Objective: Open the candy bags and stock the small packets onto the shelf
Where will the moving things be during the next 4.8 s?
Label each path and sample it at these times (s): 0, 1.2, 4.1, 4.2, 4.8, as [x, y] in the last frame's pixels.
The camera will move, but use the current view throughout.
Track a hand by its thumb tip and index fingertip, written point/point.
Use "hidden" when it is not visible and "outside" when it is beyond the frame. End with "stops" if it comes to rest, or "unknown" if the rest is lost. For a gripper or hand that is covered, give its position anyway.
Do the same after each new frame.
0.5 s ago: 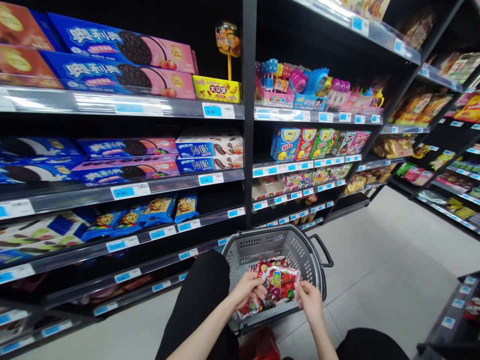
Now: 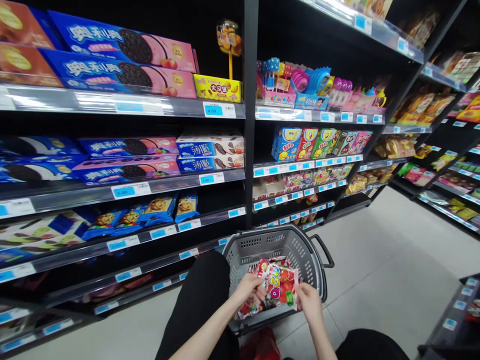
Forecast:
red candy bag: hidden hidden [278, 177] [280, 177] [276, 268]
left hand: [267, 276]/[263, 290] [264, 278]/[261, 279] [278, 176]/[277, 172] [276, 178]/[278, 175] [272, 261]/[271, 250]
right hand: [295, 283]/[296, 295] [293, 285]/[292, 285] [294, 291]/[295, 293] [295, 291]/[294, 293] [299, 275]/[294, 257]

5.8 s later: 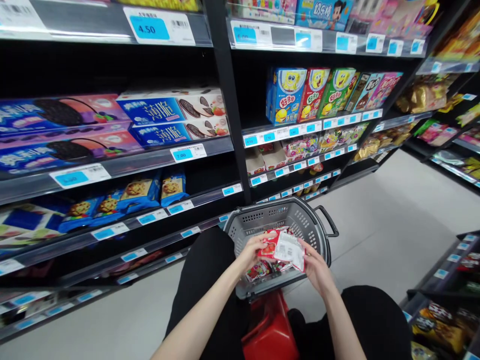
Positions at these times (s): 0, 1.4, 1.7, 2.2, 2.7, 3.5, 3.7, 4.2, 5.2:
red candy bag: [281, 248] [304, 257] [303, 260] [305, 259] hidden hidden hidden hidden hidden
bunch of red candy bags: hidden hidden hidden [282, 151] [282, 187] [279, 253] [282, 255] [298, 241] [277, 241]
right hand: [303, 256]/[299, 239] [301, 258]/[300, 265] [302, 258]/[300, 267] [299, 257]/[300, 267] [302, 233]/[292, 233] [296, 256]/[303, 236] [298, 253]/[292, 235] [318, 245]/[317, 233] unknown

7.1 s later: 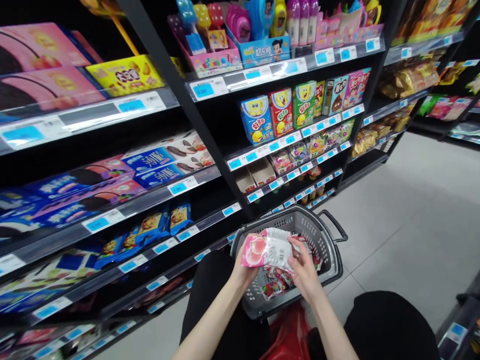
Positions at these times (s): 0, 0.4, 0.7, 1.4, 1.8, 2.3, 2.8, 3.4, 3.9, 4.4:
pink candy bag: [268, 250] [267, 267] [273, 267] [278, 293] [275, 269] [276, 270] [272, 272] [274, 274] [272, 273] [279, 268]
left hand: [256, 241]/[259, 238] [259, 276]/[262, 259] [265, 274]/[264, 257] [262, 308]/[275, 280] [264, 271]/[262, 246] [265, 272]/[267, 259] [262, 266]/[265, 265] [262, 266]/[263, 268] [260, 266]/[263, 264] [262, 260]/[263, 272]
right hand: [289, 259]/[291, 240] [279, 278]/[283, 264] [281, 277]/[289, 271] [286, 283]/[284, 262] [283, 278]/[284, 258] [285, 272]/[284, 262] [284, 275]/[280, 269] [289, 265]/[291, 272] [291, 267]/[291, 264] [293, 265]/[296, 274]

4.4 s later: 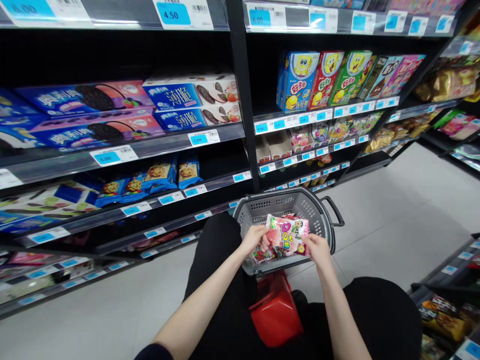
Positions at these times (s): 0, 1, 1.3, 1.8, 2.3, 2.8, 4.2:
pink candy bag: [287, 235] [288, 236] [287, 235] [287, 236] [288, 237] [288, 234] [301, 227]
left hand: [272, 226]/[270, 236] [275, 233]/[272, 233] [270, 229]/[272, 231] [273, 231]/[270, 231] [273, 234]/[268, 236] [272, 235]/[266, 226] [307, 129]/[302, 128]
right hand: [302, 235]/[302, 243] [302, 236]/[302, 237] [309, 236]/[304, 238] [301, 237]/[302, 231] [304, 238]/[303, 238] [303, 236]/[304, 227] [303, 237]/[302, 238]

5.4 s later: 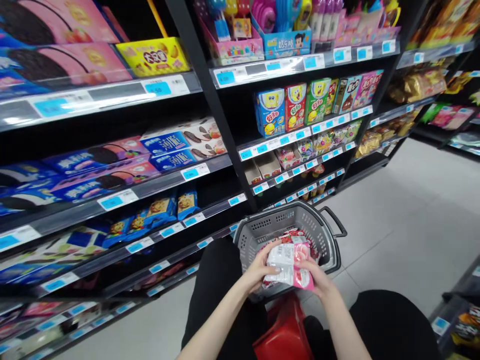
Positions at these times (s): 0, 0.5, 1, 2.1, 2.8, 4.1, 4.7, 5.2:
pink candy bag: [289, 264] [287, 259] [286, 259] [286, 255] [286, 256] [288, 260] [287, 253] [287, 258]
left hand: [280, 270]/[280, 241] [274, 263]/[276, 252] [270, 259]/[275, 253] [271, 255]/[276, 247] [270, 252]/[271, 258] [265, 263]/[272, 260] [266, 250]/[263, 263] [263, 255]/[266, 248]
right hand: [296, 263]/[291, 252] [292, 267]/[290, 254] [290, 264]/[288, 255] [294, 258]/[292, 250] [299, 251]/[297, 253] [304, 258]/[302, 258] [299, 253]/[305, 267] [301, 256]/[298, 254]

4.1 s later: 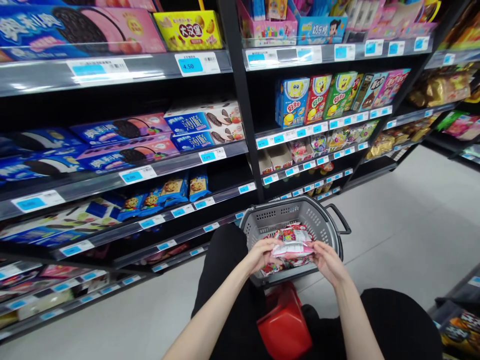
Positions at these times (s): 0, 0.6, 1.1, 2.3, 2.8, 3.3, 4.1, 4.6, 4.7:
pink candy bag: [293, 249] [292, 243] [291, 247] [264, 243] stops
red candy bag: hidden hidden hidden hidden hidden [266, 244] [280, 259] [277, 247] [274, 248]
left hand: [276, 247]/[281, 246] [276, 236]/[271, 248] [273, 240]/[275, 235] [265, 272]/[264, 264] [260, 287]/[262, 275] [258, 268]/[260, 252] [269, 252]/[274, 245] [269, 250]/[268, 237] [268, 251]/[268, 237]
right hand: [314, 246]/[311, 246] [307, 242]/[313, 256] [310, 244]/[307, 242] [267, 236]/[265, 236] unknown

